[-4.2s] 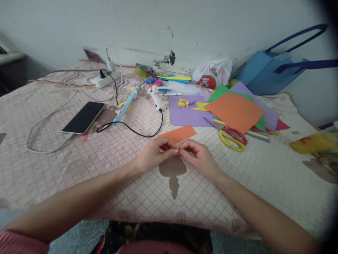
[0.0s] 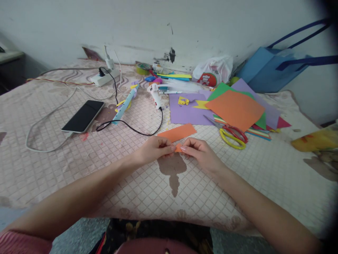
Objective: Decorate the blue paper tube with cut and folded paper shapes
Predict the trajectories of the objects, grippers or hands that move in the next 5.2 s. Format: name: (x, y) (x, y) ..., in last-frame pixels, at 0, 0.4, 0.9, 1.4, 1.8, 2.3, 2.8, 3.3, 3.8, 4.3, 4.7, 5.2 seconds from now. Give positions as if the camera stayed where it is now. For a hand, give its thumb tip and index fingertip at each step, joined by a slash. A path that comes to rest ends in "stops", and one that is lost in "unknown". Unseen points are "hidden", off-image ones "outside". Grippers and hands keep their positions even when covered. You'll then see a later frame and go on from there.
left hand: (178, 149)/(173, 155) (178, 146)/(171, 153) (178, 148)/(172, 153) (179, 150)/(174, 151) (175, 150)/(173, 152) (175, 149)/(177, 149) (178, 145)/(176, 148) (179, 147)/(175, 149) (178, 148)/(175, 149) (178, 145)/(174, 148) stops
right hand: (181, 147)/(186, 153) (180, 146)/(180, 153) (179, 149)/(184, 155) (180, 146)/(184, 152) (179, 147)/(180, 148) (181, 146)/(180, 147) (181, 145)/(180, 148) (179, 144)/(179, 147) (180, 146)/(180, 148) (179, 148)/(178, 147) (181, 145)/(182, 147) (180, 146)/(183, 148)

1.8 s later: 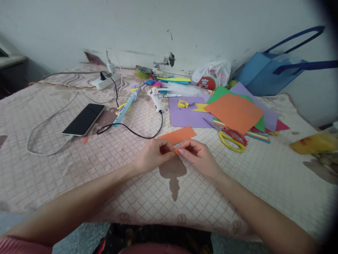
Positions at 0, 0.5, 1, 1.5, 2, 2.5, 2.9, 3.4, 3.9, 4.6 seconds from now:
left hand: (175, 153)/(173, 155) (175, 152)/(177, 152) (178, 148)/(176, 151) (179, 150)/(175, 152) (178, 151)/(175, 153) (178, 148)/(174, 151) (179, 149)/(174, 150) (177, 147)/(174, 149) stops

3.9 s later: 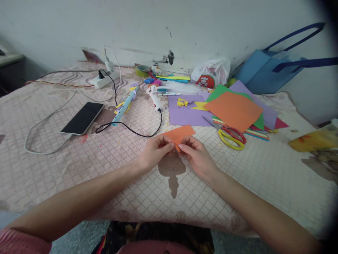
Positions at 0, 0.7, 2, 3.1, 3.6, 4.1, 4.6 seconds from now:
right hand: (179, 146)/(182, 146) (181, 146)/(179, 146) (183, 152)/(173, 148) (182, 148)/(176, 148) (181, 152)/(172, 150) (180, 151)/(173, 148) (186, 140)/(179, 146)

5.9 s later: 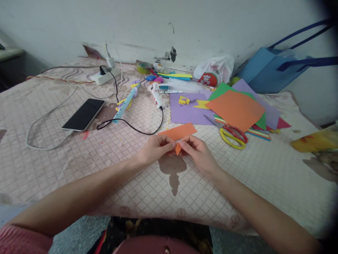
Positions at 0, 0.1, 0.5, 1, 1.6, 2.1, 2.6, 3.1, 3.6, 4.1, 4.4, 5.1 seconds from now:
small folded orange paper: (178, 147) (178, 146) (178, 145) (178, 146) (178, 145) (178, 145) (182, 149) (185, 155) (182, 148) (179, 149) (177, 150) (175, 147)
left hand: (178, 144)/(176, 149) (177, 143)/(174, 146) (177, 143)/(175, 145) (177, 144)/(175, 143) (175, 142)/(176, 142) (175, 143)/(174, 143) (180, 148)/(181, 141) (182, 152)/(182, 151) (179, 148)/(176, 149) (180, 147)/(176, 149) (179, 147)/(174, 150) (178, 149)/(172, 152)
right hand: (180, 143)/(180, 147) (179, 145)/(181, 147) (180, 144)/(183, 145) (181, 145)/(182, 143) (182, 144)/(179, 145) (182, 144)/(179, 143) (181, 145)/(184, 149) (181, 152)/(182, 157) (187, 144)/(181, 149) (182, 146)/(182, 152) (180, 150)/(181, 154) (179, 148)/(181, 153)

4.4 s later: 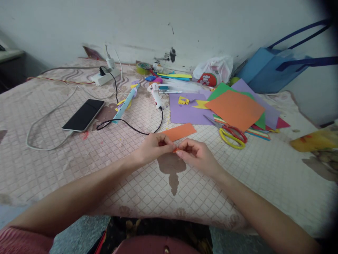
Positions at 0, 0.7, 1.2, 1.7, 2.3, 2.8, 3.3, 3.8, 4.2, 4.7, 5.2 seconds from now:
small folded orange paper: (176, 150) (175, 146) (174, 147) (173, 145) (172, 143) (169, 143) (179, 132) (183, 137) (184, 138) (176, 119) (175, 111)
scissors with yellow and red handles: (227, 131) (227, 131) (227, 131) (227, 131) (227, 131) (228, 132) (232, 120) (202, 131) (201, 132) (196, 138) (192, 138)
left hand: (178, 147)/(173, 150) (177, 149)/(171, 152) (177, 144)/(171, 149) (177, 143)/(171, 147) (175, 143)/(169, 147) (176, 140)/(170, 145) (186, 130)/(179, 133) (189, 136)/(182, 140) (189, 139)/(182, 143) (178, 118)/(177, 124) (180, 109)/(177, 115)
right hand: (179, 149)/(180, 154) (178, 148)/(181, 153) (176, 146)/(178, 153) (176, 144)/(177, 149) (187, 138)/(189, 142) (223, 135)/(230, 132) (223, 127)/(224, 121) (188, 136)/(192, 132) (187, 137)/(191, 133) (187, 141)/(185, 141) (184, 144)/(182, 143)

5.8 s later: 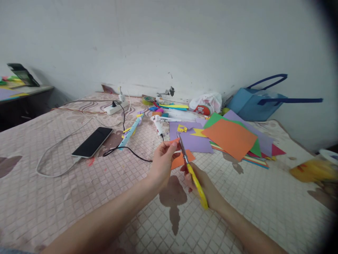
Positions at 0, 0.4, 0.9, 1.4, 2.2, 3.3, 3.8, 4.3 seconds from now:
right hand: (182, 173)/(183, 174) (182, 173)/(184, 175) (182, 172)/(184, 176) (182, 172)/(186, 177) (181, 175)/(189, 179) (187, 177)/(194, 180) (188, 178)/(194, 181) (195, 168)/(189, 175)

